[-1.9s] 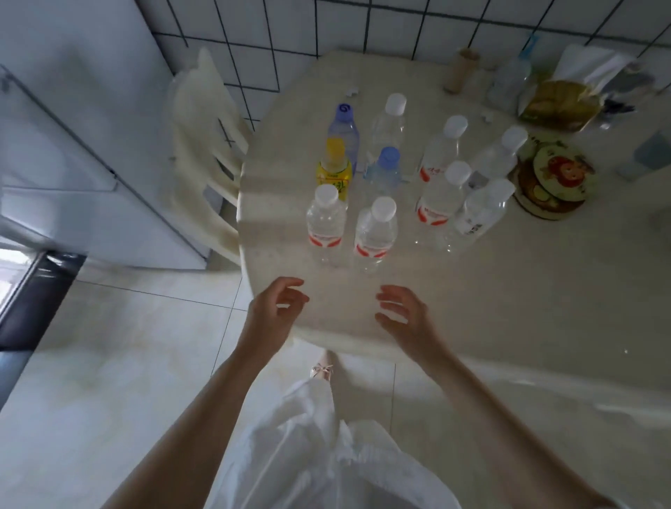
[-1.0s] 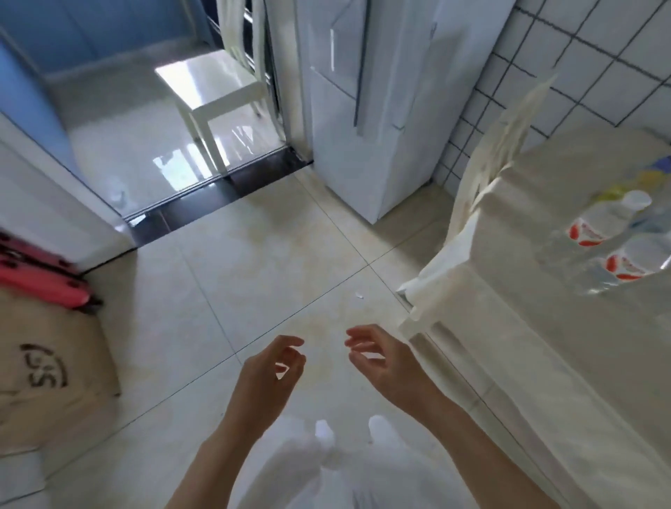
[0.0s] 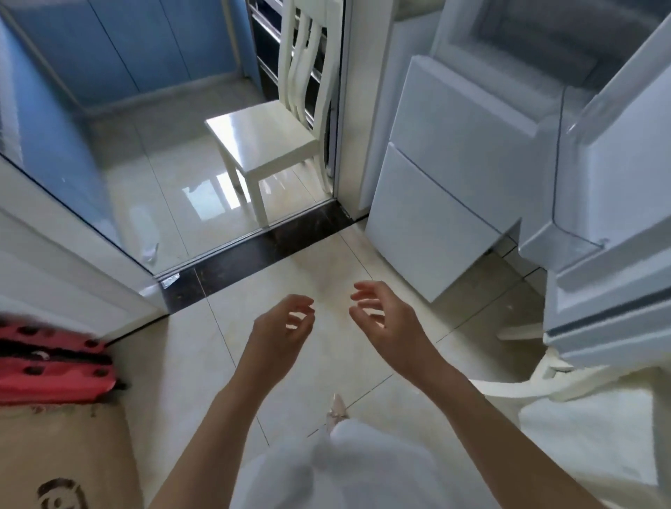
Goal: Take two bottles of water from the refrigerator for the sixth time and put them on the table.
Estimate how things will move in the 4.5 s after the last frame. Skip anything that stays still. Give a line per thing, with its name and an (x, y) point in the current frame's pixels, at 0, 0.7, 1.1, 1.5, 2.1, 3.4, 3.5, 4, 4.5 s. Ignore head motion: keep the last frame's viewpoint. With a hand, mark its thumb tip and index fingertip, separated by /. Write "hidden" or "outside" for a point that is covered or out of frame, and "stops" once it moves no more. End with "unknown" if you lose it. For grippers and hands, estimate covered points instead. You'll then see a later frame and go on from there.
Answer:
left hand: (310, 317)/(313, 305) (350, 117)/(357, 108) (417, 50)/(426, 43) outside outside outside outside outside outside
right hand: (351, 306)/(354, 286) (385, 115)/(398, 108) (459, 37)/(477, 31) outside outside outside outside outside outside

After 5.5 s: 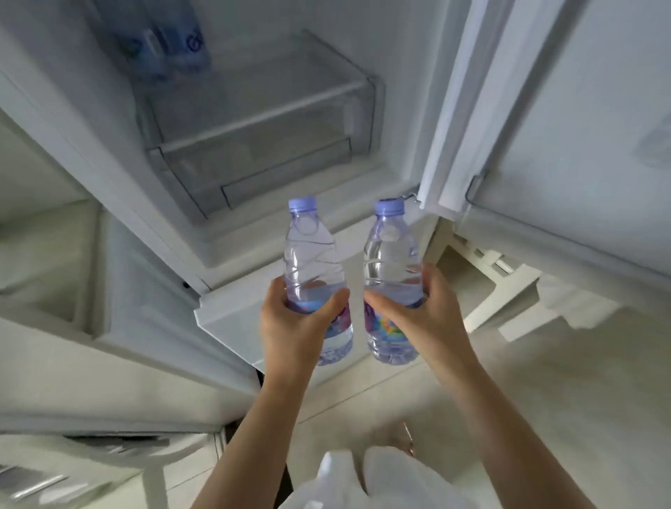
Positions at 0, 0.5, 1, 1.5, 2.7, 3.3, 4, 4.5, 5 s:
blue-capped water bottle: (316, 283) (503, 444) outside outside outside outside outside outside outside
blue-capped water bottle: (392, 283) (604, 495) outside outside outside outside outside outside outside
left hand: (347, 295)/(315, 284) (543, 480)/(490, 427) outside outside outside outside outside outside outside
right hand: (365, 298)/(394, 271) (580, 500)/(613, 476) outside outside outside outside outside outside outside

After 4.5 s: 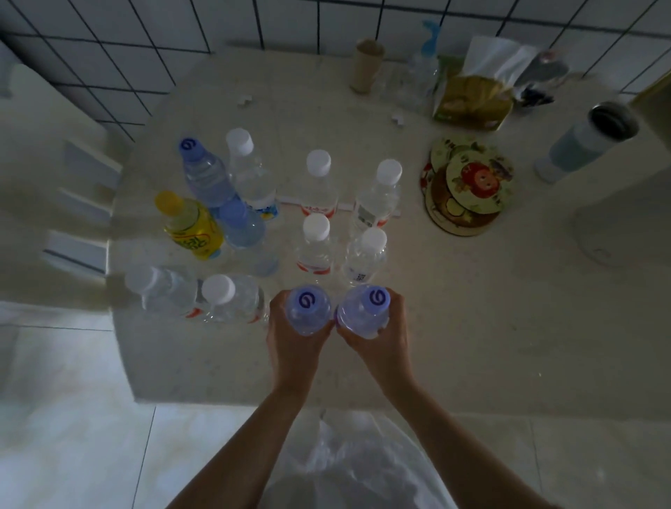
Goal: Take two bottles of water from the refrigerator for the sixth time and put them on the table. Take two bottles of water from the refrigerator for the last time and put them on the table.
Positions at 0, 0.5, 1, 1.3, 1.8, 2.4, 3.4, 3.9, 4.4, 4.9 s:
left hand: (334, 313)/(305, 296) (329, 319)/(308, 299) (328, 332)/(300, 295) (307, 336)/(286, 304) (266, 420)/(275, 409) outside outside outside outside outside
right hand: (341, 324)/(368, 303) (335, 327)/(359, 310) (335, 334)/(367, 300) (348, 348)/(379, 323) (355, 419)/(354, 397) outside outside outside outside outside

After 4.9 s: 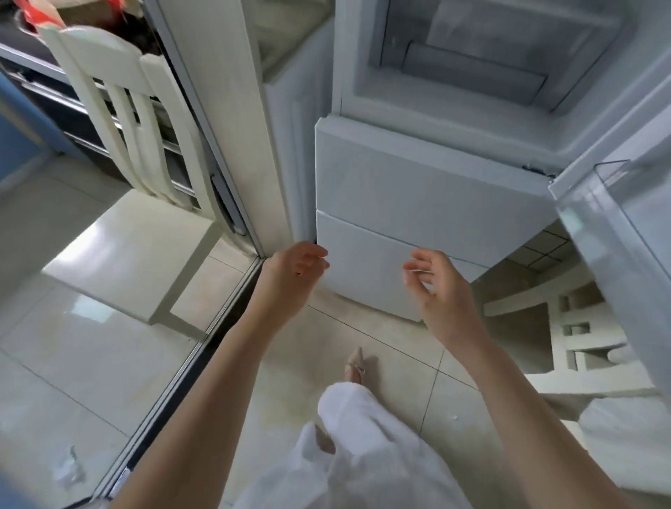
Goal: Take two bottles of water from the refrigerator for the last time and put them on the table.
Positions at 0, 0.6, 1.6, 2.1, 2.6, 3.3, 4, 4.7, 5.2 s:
blue-capped water bottle: hidden outside outside outside outside outside outside (448, 247) outside
blue-capped water bottle: hidden outside outside outside outside outside outside (508, 307) outside
left hand: (321, 262)/(330, 255) (408, 79)/(416, 69) outside outside outside outside outside (453, 256)/(457, 220) outside
right hand: (406, 270)/(410, 253) (460, 49)/(469, 39) outside outside outside outside outside (469, 265)/(532, 286) outside

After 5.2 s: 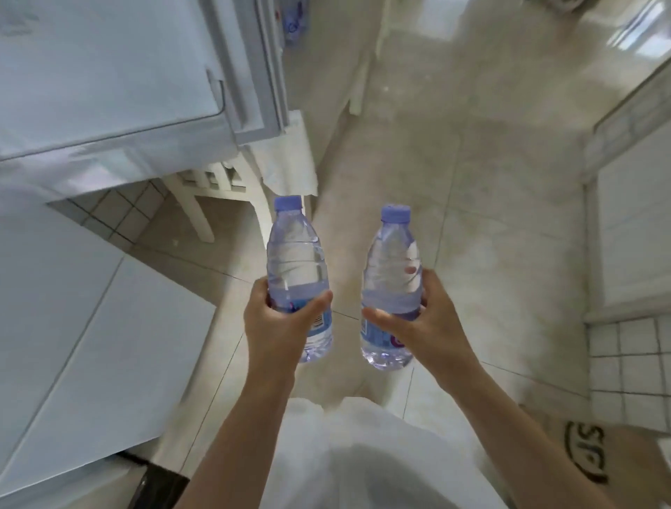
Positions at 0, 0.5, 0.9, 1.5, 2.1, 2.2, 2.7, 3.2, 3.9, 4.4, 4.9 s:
blue-capped water bottle: (299, 280) (416, 189) (432, 95) (445, 36) (367, 6) (353, 1) outside (312, 9) stops
blue-capped water bottle: (390, 289) (492, 206) (500, 101) (494, 17) outside outside outside outside (327, 1) stops
left hand: (322, 290)/(289, 272) (432, 206)/(399, 190) (447, 111)/(421, 101) (462, 44)/(436, 39) (384, 5)/(365, 16) (368, 2)/(353, 8) outside (325, 8)/outside (327, 12)/outside (327, 13)/(313, 6) (355, 6)/outside
right hand: (358, 306)/(394, 267) (470, 212)/(492, 196) (482, 103)/(500, 98) (486, 22)/(488, 21) outside outside outside outside (333, 13)/outside outside outside

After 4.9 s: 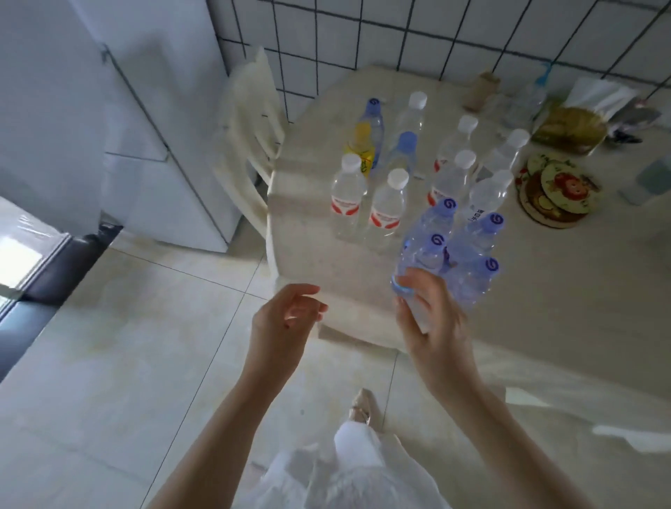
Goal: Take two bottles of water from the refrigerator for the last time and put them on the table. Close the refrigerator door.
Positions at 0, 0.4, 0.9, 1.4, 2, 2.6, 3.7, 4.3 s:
white refrigerator door: (63, 115) (63, 115) (63, 115) outside outside outside outside outside
left hand: (308, 308)/(319, 294) (57, 397)/(64, 381) outside outside outside outside outside outside
right hand: (402, 299)/(404, 278) (138, 378)/(146, 356) outside outside outside outside outside outside

